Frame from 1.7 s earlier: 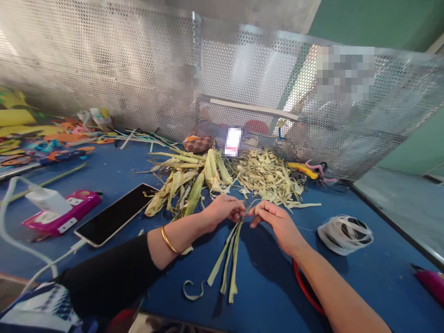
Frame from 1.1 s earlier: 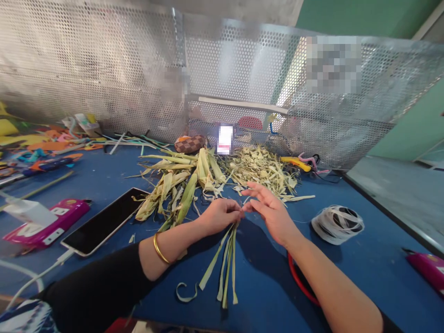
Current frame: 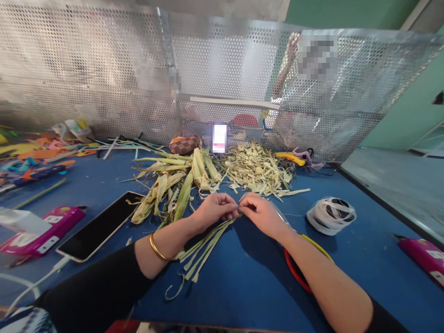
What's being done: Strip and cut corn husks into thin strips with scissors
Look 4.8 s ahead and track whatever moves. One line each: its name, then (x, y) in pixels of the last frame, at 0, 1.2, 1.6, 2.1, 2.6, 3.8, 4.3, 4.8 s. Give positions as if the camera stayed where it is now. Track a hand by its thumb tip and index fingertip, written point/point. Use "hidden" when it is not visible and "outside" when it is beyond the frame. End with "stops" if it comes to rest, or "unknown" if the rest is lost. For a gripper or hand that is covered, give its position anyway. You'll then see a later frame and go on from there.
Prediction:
bunch of corn husk strips: (212, 240) (213, 238) (217, 237) (217, 239) (212, 240) (223, 237) (223, 240) (219, 232)
left hand: (240, 207)/(237, 210) (240, 208)/(237, 205) (239, 208)/(238, 206) (235, 209)/(239, 211) (236, 208)/(238, 212) (231, 200)/(228, 202) (230, 203)/(229, 206) (244, 209)/(240, 211)
right hand: (240, 208)/(242, 213) (238, 207)/(240, 202) (239, 206)/(243, 204) (238, 207)/(239, 206) (237, 211)/(239, 214) (238, 207)/(240, 215) (230, 211)/(232, 213) (243, 197)/(241, 204)

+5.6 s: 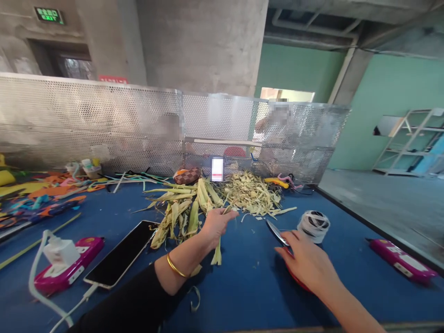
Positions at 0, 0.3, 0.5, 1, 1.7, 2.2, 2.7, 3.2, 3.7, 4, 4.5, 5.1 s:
bunch of corn husk strips: (220, 231) (219, 226) (217, 221) (220, 208) (222, 210) (219, 206) (218, 218) (216, 232) (242, 197) (242, 200) (244, 196) (243, 195)
red and yellow handled scissors: (287, 248) (292, 251) (292, 252) (257, 258) (253, 250) (263, 247) (272, 251) (271, 258) stops
curled corn husk scrap: (195, 299) (195, 299) (195, 299) (195, 299) (195, 299) (195, 299) (195, 299) (195, 299) (195, 299) (195, 299) (202, 280) (218, 236)
left hand: (241, 211)/(233, 217) (238, 210)/(235, 216) (235, 209)/(233, 213) (230, 207)/(229, 213) (227, 211)/(225, 219) (232, 203)/(230, 207) unknown
right hand: (279, 247)/(279, 243) (304, 260)/(294, 245) (304, 260)/(293, 241) (267, 250)/(248, 246) (263, 231)/(236, 241) (255, 231)/(249, 242) (276, 255)/(275, 250) (240, 215)/(234, 218) (242, 217)/(247, 219) (241, 219)/(245, 220) (243, 216)/(245, 217) (244, 216)/(246, 219)

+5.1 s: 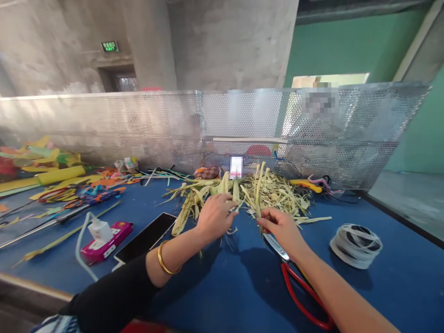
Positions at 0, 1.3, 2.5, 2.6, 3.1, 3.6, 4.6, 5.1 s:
bunch of corn husk strips: (258, 196) (257, 216) (245, 226) (244, 226) (252, 232) (246, 234) (237, 227) (252, 237)
left hand: (238, 215)/(241, 208) (260, 228)/(255, 236) (247, 215)/(246, 220) (247, 214)/(246, 220) (252, 222)/(255, 227) (251, 225)/(254, 229) (244, 216)/(247, 218) (262, 233)/(261, 240)
right hand: (257, 219)/(260, 223) (258, 214)/(259, 216) (248, 224)/(243, 226) (247, 224)/(242, 224) (255, 230)/(253, 238) (253, 221)/(251, 221) (256, 215)/(253, 231) (249, 220)/(259, 233)

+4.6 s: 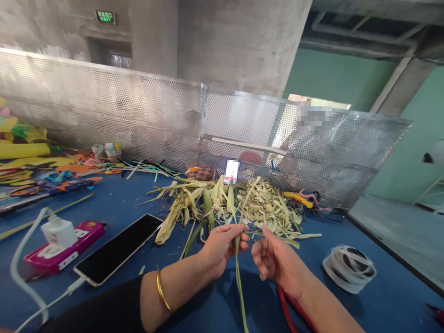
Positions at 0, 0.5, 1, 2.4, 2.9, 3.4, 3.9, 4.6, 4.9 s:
bunch of corn husk strips: (237, 240) (256, 255) (239, 247) (243, 249) (240, 243) (241, 250) (241, 244) (231, 236) (231, 246)
left hand: (246, 229)/(250, 232) (268, 251)/(265, 259) (245, 230)/(250, 234) (253, 233)/(256, 240) (241, 224)/(247, 227) (240, 222)/(245, 222) (261, 264)/(262, 273) (235, 218)/(241, 223) (239, 221)/(244, 229)
right hand: (260, 229)/(256, 248) (253, 235)/(262, 250) (255, 243)/(262, 255) (261, 238)/(260, 228) (248, 248)/(253, 258) (236, 253)/(240, 270) (243, 241)/(245, 243) (248, 255)/(240, 255) (236, 261)/(226, 256)

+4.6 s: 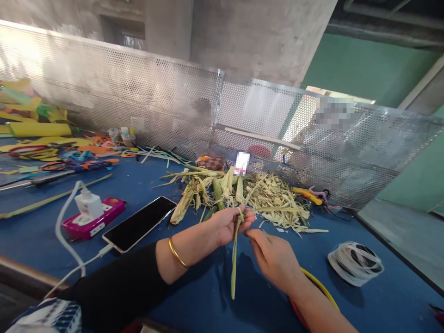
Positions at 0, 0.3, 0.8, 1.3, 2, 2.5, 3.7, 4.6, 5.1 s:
bunch of corn husk strips: (239, 222) (239, 230) (262, 225) (264, 224) (254, 216) (258, 226) stops
left hand: (243, 206)/(250, 211) (247, 209)/(252, 216) (267, 217)/(264, 229) (266, 222)/(265, 225) (254, 214)/(254, 212) (254, 218)/(251, 214) (268, 231)/(264, 227) (261, 224)/(257, 218) (261, 224)/(258, 220)
right hand: (255, 240)/(247, 239) (245, 244)/(234, 239) (269, 219)/(267, 223) (269, 218)/(268, 228) (266, 223)/(264, 223) (262, 235)/(250, 229) (268, 218)/(274, 234) (276, 222)/(280, 242) (268, 234)/(275, 252)

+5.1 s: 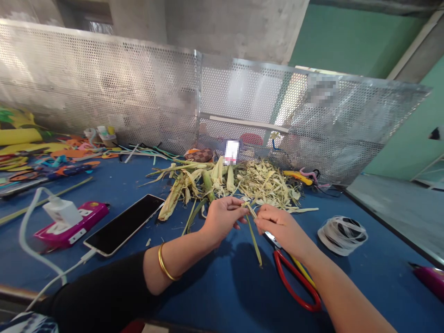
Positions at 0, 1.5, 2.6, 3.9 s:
bunch of corn husk strips: (249, 214) (264, 238) (253, 220) (237, 220)
left hand: (249, 210)/(246, 207) (263, 246)/(265, 243) (259, 218)/(256, 225) (244, 205)/(246, 207)
right hand: (256, 220)/(263, 236) (276, 194)/(275, 202) (258, 202)/(257, 211) (238, 232)/(232, 230)

